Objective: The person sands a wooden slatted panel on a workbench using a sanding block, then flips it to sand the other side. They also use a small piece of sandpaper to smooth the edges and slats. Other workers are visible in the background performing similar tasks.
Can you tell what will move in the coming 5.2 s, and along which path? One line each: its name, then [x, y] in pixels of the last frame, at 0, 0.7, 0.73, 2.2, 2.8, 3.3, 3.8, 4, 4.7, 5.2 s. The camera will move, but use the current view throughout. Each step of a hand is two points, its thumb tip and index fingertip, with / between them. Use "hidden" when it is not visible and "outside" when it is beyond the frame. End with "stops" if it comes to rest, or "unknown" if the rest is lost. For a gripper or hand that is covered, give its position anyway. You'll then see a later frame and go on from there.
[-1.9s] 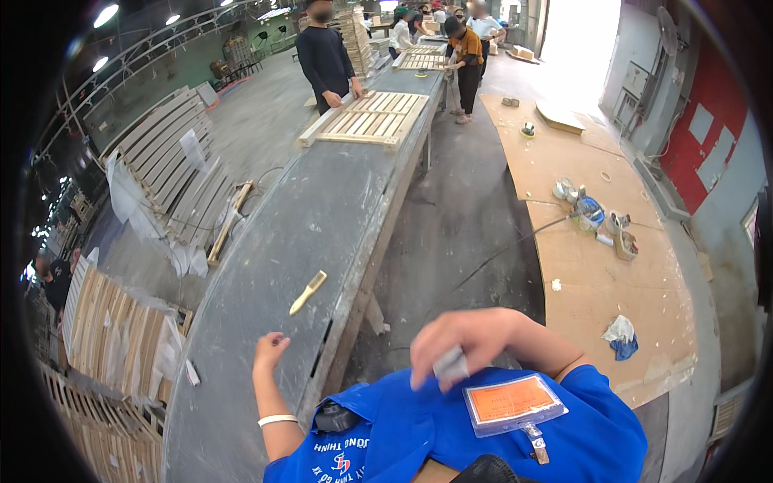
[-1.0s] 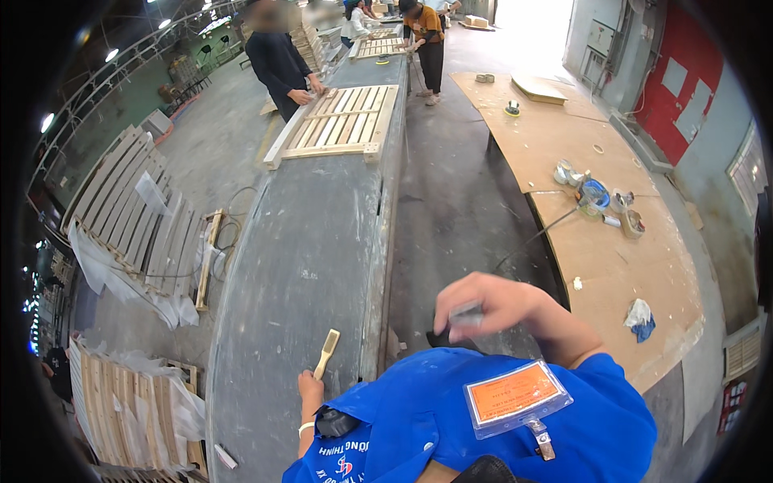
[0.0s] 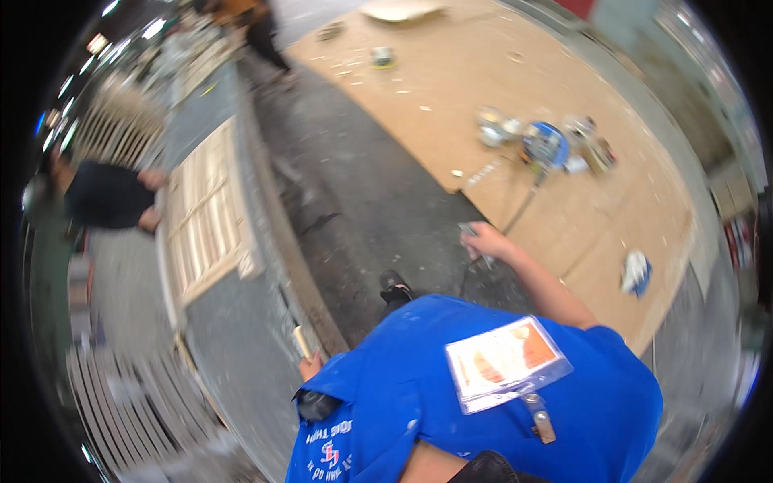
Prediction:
wooden-handled wire brush: [304, 347] [240, 294] [242, 295] [245, 274] [239, 258] [237, 241] [221, 264] [217, 267] [210, 274] [217, 252]
air blow gun with hose: [545, 163] [555, 166] [556, 166] [239, 212] [235, 176] [228, 181] [201, 208] [192, 221] [178, 246] [220, 173]
left hand: [317, 349]/[318, 356] [247, 290]/[251, 293] [248, 292]/[252, 296] [256, 269]/[263, 276] [260, 269]/[257, 279] [253, 249]/[244, 260] [235, 268]/[229, 281] [231, 270]/[224, 283] [224, 276]/[219, 289] [235, 259]/[222, 267]
right hand: [462, 239]/[465, 245] [555, 168]/[564, 178] [554, 170]/[564, 178] [244, 206]/[249, 215] [239, 177]/[241, 188] [237, 182]/[237, 192] [207, 213]/[209, 219] [197, 225]/[199, 230] [184, 249]/[185, 255] [225, 172]/[227, 184]

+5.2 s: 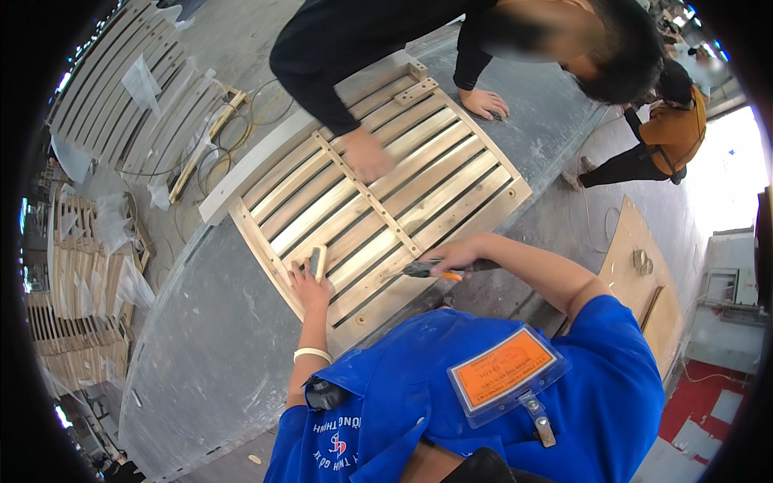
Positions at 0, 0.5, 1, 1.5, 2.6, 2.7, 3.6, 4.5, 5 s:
wooden-handled wire brush: [318, 270] [359, 283] [359, 220] [403, 280] [403, 280] [405, 281] [410, 300] [375, 288] [378, 209]
air blow gun with hose: [430, 269] [512, 262] [510, 269] [512, 240] [421, 66] [406, 71] [258, 158] [432, 95] [507, 169]
left hand: [324, 275]/[307, 258] [360, 288]/[351, 263] [371, 222]/[361, 214] [400, 289]/[396, 265] [407, 289]/[394, 269] [408, 289]/[395, 268] [407, 306]/[395, 280] [378, 294]/[358, 279] [379, 219]/[369, 196]
right hand: [433, 275]/[418, 267] [519, 268]/[507, 257] [512, 274]/[503, 257] [518, 245]/[505, 237] [419, 71]/[418, 70] [407, 77]/[405, 77] [258, 165]/[260, 158] [433, 109]/[425, 97] [516, 170]/[499, 171]

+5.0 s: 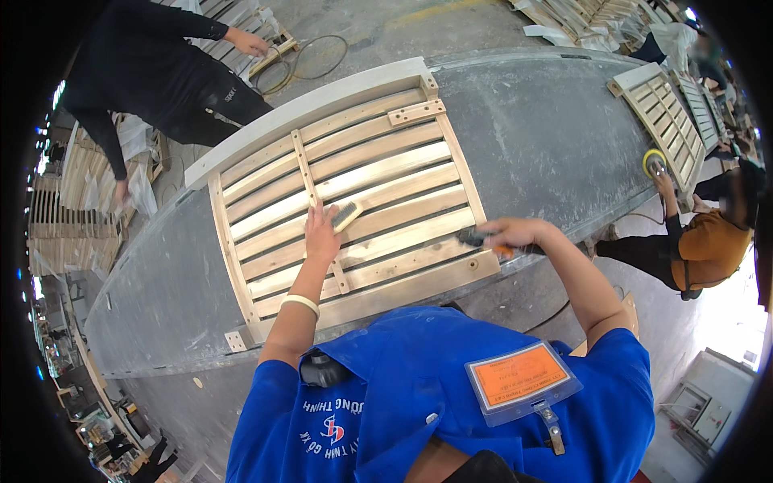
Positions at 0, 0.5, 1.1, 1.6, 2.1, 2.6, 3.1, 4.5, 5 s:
wooden-handled wire brush: [339, 223] [353, 207] [350, 210] [342, 202] [369, 291] [358, 292] [234, 312] [238, 344] [238, 346]
air blow gun with hose: [479, 238] [449, 104] [498, 203] [470, 253] [509, 376] [466, 469] hidden hidden hidden
left hand: [337, 233]/[334, 207] [348, 217]/[344, 188] [344, 221]/[342, 190] [346, 208]/[339, 184] [367, 295]/[377, 277] [358, 301]/[351, 280] [242, 314]/[235, 320] [231, 335]/[236, 334] [231, 337]/[237, 334]
right hand: [487, 245]/[473, 235] [443, 105]/[446, 90] [507, 201]/[496, 194] [466, 284]/[455, 262] [498, 383]/[508, 378] [470, 465]/[470, 462] [542, 458]/[545, 459] [496, 250]/[499, 249] [496, 252]/[503, 246]

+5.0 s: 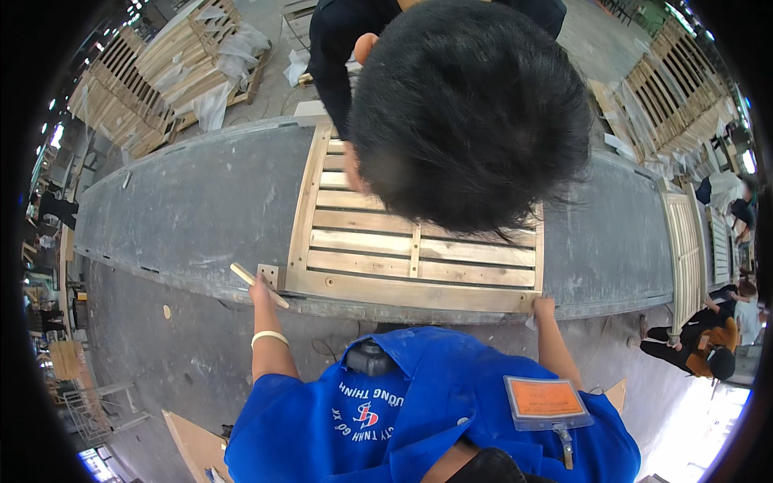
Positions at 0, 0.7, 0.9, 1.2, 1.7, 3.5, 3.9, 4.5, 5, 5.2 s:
wooden-handled wire brush: [260, 285] [252, 297] [256, 319] [280, 350] [237, 344] [217, 130] [225, 153] [252, 196] [277, 197] [280, 200]
gray sanding block: hidden hidden hidden hidden hidden [571, 159] [568, 165] [564, 209] [520, 222] [500, 228]
wooden slatted panel: [413, 223] [417, 205] [419, 209] [426, 222] [416, 232] [434, 95] [443, 95] [433, 177] [412, 199] [412, 202]
left hand: [259, 272]/[264, 274] [250, 284]/[253, 285] [253, 307]/[258, 306] [277, 339]/[281, 338] [235, 331]/[239, 327] [211, 117]/[223, 111] [217, 138]/[226, 138] [256, 175]/[259, 185] [285, 184]/[284, 192] [288, 187]/[286, 196]
right hand: [535, 300]/[540, 299] [532, 295]/[544, 291] [540, 293]/[550, 287] [558, 281]/[566, 275] [583, 294]/[587, 286] [580, 130]/[584, 131] [561, 153]/[563, 154] [559, 194]/[560, 210] [541, 196]/[548, 214] [534, 203]/[544, 218]

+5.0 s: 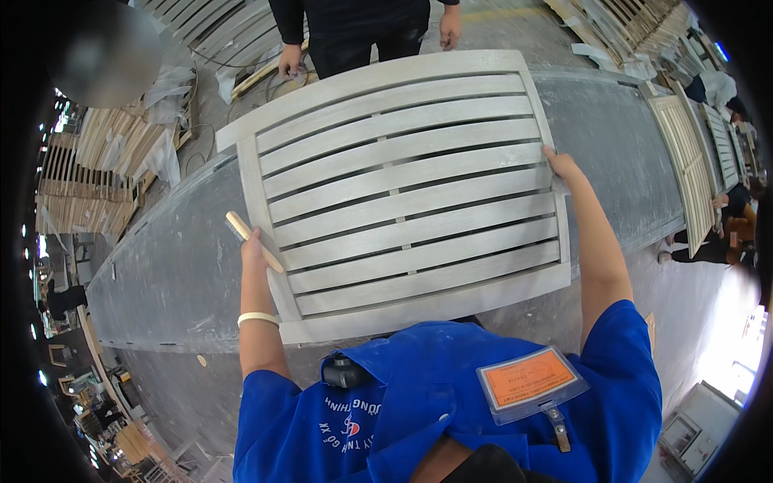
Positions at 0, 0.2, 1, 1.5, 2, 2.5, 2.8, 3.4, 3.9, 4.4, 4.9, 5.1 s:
wooden-handled wire brush: [255, 242] [260, 241] [388, 257] [420, 276] [476, 161] [455, 171] [485, 168] [528, 165] hidden [523, 165] [481, 192] [481, 193]
gray sanding block: [528, 191] [506, 205] [410, 268] [435, 281] [474, 172] [451, 186] [483, 187] hidden hidden hidden [477, 202] [477, 204]
left hand: [256, 226]/[261, 231] [262, 226]/[264, 232] [392, 278]/[388, 261] [290, 297]/[278, 292] [293, 290]/[283, 300] [292, 293]/[281, 302] [291, 295]/[279, 300] [286, 287]/[280, 287] [285, 284]/[280, 282] [285, 277]/[281, 274] [281, 280]/[281, 281] [277, 282]/[279, 284]
right hand: [541, 145]/[552, 161] [535, 154]/[548, 166] [392, 276]/[393, 269] [418, 283]/[412, 278] [471, 177]/[478, 157] [442, 194]/[449, 165] [482, 190]/[486, 167] [519, 178]/[530, 162] [735, 127]/[737, 135] [514, 182]/[521, 165] [477, 215]/[484, 193] [476, 218]/[484, 194]

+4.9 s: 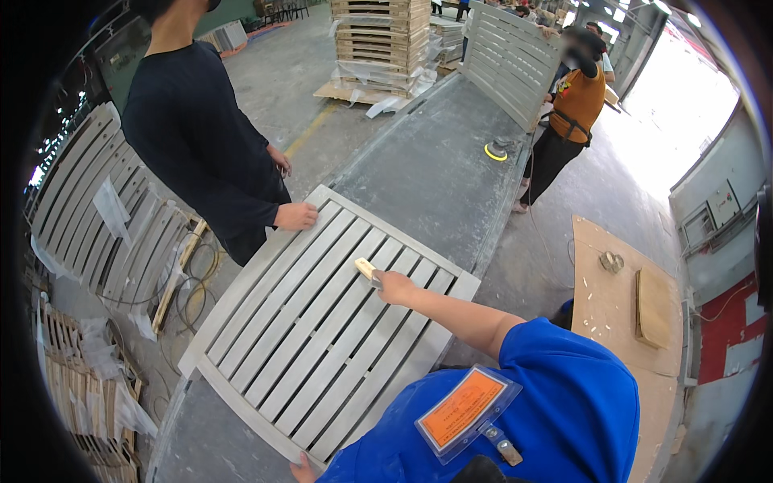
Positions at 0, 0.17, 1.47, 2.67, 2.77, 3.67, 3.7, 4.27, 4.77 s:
wooden-handled wire brush: [373, 275] [374, 276] [284, 319] [359, 320] [392, 301] [463, 267] [461, 266] [483, 293] [477, 299]
gray sanding block: [377, 284] [378, 285] hidden [374, 324] [405, 310] [467, 269] [465, 267] [490, 295] [489, 302]
left hand: [298, 445]/[300, 448] [296, 448]/[300, 451] [289, 451]/[292, 465] [288, 450]/[298, 460] [285, 443]/[297, 453] [272, 453]/[283, 464] [274, 453]/[284, 464] [305, 456]/[291, 470] [324, 452]/[307, 465]
right hand: [383, 291]/[376, 275] [384, 294]/[377, 275] [303, 330]/[288, 317] [378, 334]/[362, 310] [404, 320]/[397, 296] [457, 274]/[464, 269] [455, 275]/[462, 268] [481, 303]/[484, 290] [483, 313]/[481, 299]

